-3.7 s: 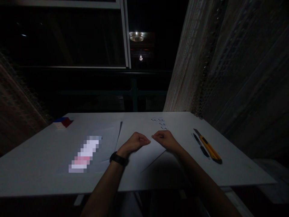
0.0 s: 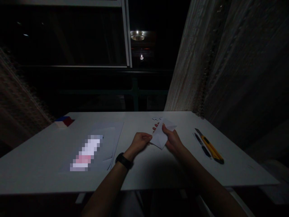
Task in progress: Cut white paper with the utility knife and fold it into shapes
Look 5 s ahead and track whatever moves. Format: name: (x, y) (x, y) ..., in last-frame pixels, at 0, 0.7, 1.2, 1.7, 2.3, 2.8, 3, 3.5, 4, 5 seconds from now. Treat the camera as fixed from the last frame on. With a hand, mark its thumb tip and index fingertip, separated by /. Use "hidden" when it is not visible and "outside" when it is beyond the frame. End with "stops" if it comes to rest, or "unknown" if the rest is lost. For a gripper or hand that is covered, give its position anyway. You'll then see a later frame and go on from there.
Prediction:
folded white paper: (162, 134) (168, 130) (155, 140) (152, 145) (152, 153) (151, 151) (151, 151) (149, 139) (154, 136) (147, 135)
left hand: (153, 137)/(153, 139) (153, 139)/(152, 141) (154, 137)/(151, 140) (152, 137)/(151, 139) (153, 144)/(152, 145) (151, 143)/(150, 145) (151, 143)/(150, 146) (147, 132)/(147, 133) (151, 137)/(149, 138) (145, 129)/(145, 132)
right hand: (162, 125)/(159, 123) (170, 121)/(167, 119) (158, 130)/(156, 127) (157, 134)/(156, 134) (155, 143)/(154, 144) (162, 143)/(163, 146) (163, 143)/(164, 146) (157, 130)/(156, 131) (163, 126)/(165, 126) (155, 135)/(153, 127)

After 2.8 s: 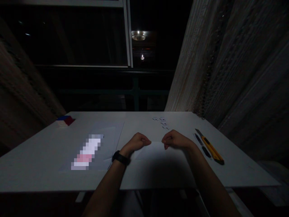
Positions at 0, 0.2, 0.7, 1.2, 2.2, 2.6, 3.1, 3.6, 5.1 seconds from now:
folded white paper: (151, 151) (151, 151) (149, 139) (155, 136) (147, 135) (150, 140) (154, 142) (153, 136) (153, 134)
left hand: (151, 143)/(150, 145) (152, 143)/(150, 146) (148, 131)/(147, 133) (151, 137)/(149, 138) (145, 129)/(145, 131) (148, 131)/(148, 135) (154, 139)/(149, 141) (150, 134)/(149, 136) (148, 134)/(147, 132)
right hand: (163, 143)/(163, 146) (164, 143)/(164, 146) (157, 130)/(156, 131) (163, 126)/(166, 126) (156, 135)/(153, 126) (154, 133)/(155, 137) (159, 130)/(159, 134) (155, 133)/(155, 136) (156, 136)/(153, 131)

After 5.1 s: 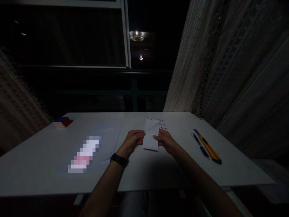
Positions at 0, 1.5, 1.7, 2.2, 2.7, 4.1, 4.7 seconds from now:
folded white paper: (151, 134) (152, 140) stops

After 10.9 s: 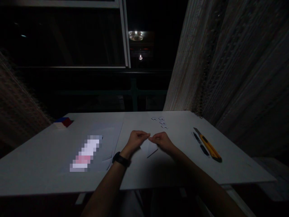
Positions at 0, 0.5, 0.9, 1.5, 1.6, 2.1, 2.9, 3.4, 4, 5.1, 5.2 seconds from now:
folded white paper: (149, 148) (148, 151) (142, 140) (149, 150) (149, 150) (144, 144) (151, 136) (154, 136) (155, 134) (149, 131) (149, 131)
left hand: (151, 135)/(149, 137) (150, 137)/(148, 140) (141, 128)/(139, 134) (151, 135)/(146, 140) (151, 136)/(147, 141) (145, 130)/(141, 136) (149, 133)/(149, 135) (150, 134)/(149, 136) (148, 130)/(149, 133) (150, 133)/(149, 132) (147, 133)/(147, 131)
right hand: (149, 139)/(153, 143) (148, 142)/(152, 146) (153, 139)/(155, 143) (150, 139)/(153, 144) (150, 139)/(153, 144) (154, 140)/(152, 145) (155, 130)/(155, 134) (158, 129)/(157, 132) (159, 127)/(158, 131) (157, 129)/(154, 126) (158, 128)/(154, 125)

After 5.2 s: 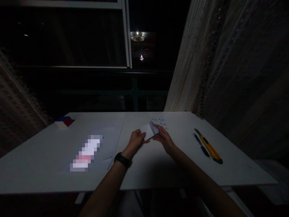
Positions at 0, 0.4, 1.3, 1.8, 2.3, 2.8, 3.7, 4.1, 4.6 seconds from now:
folded white paper: (149, 131) (147, 135) (149, 136) (148, 133) (149, 130) (149, 131) (149, 141) (151, 150) (151, 142)
left hand: (148, 133)/(147, 131) (146, 134)/(145, 133) (148, 131)/(146, 130) (146, 130)/(144, 135) (148, 131)/(146, 136) (151, 135)/(147, 139) (147, 133)/(150, 130) (151, 141)/(149, 140) (148, 135)/(145, 136)
right hand: (159, 129)/(155, 126) (156, 138)/(153, 127) (152, 139)/(150, 137) (150, 144)/(148, 140) (153, 135)/(152, 137) (155, 132)/(155, 133) (155, 133)/(151, 132) (152, 138)/(150, 133) (154, 134)/(153, 132)

